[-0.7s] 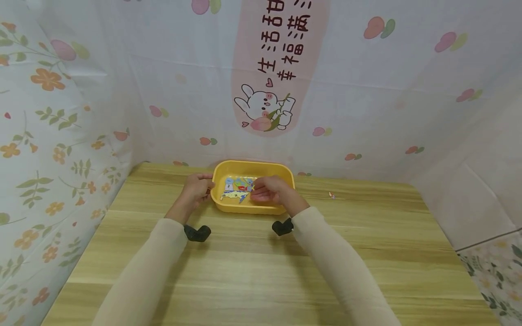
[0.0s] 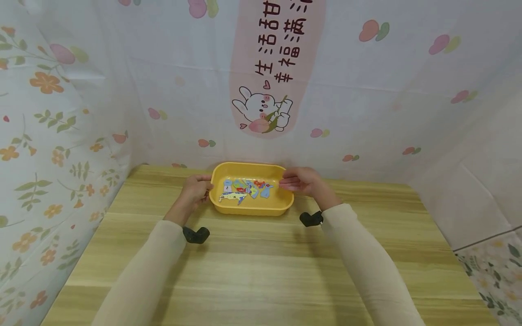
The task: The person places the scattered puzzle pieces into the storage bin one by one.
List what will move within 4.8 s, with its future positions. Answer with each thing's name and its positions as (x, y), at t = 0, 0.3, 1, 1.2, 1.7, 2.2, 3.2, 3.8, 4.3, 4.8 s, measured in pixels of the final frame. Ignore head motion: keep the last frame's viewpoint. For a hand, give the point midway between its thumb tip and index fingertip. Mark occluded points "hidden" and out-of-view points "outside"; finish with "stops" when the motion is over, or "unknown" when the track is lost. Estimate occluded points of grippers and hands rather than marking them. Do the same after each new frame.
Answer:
small white and pink puzzle piece: (329, 195) (329, 195) (329, 195) (329, 195) (329, 195) (329, 195) hidden hidden (318, 194) (306, 191)
right hand: (287, 174) (301, 174) (328, 182) (332, 185) (334, 193) (332, 195) (332, 199) (332, 196) (322, 192) (310, 189)

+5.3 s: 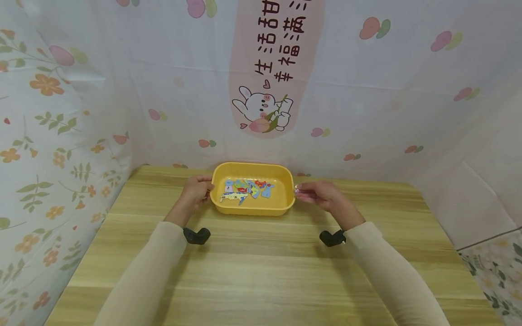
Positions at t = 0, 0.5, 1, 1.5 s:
small white and pink puzzle piece: (296, 188) (275, 185) (258, 184) hidden
right hand: (300, 187) (278, 185) (263, 187) unknown

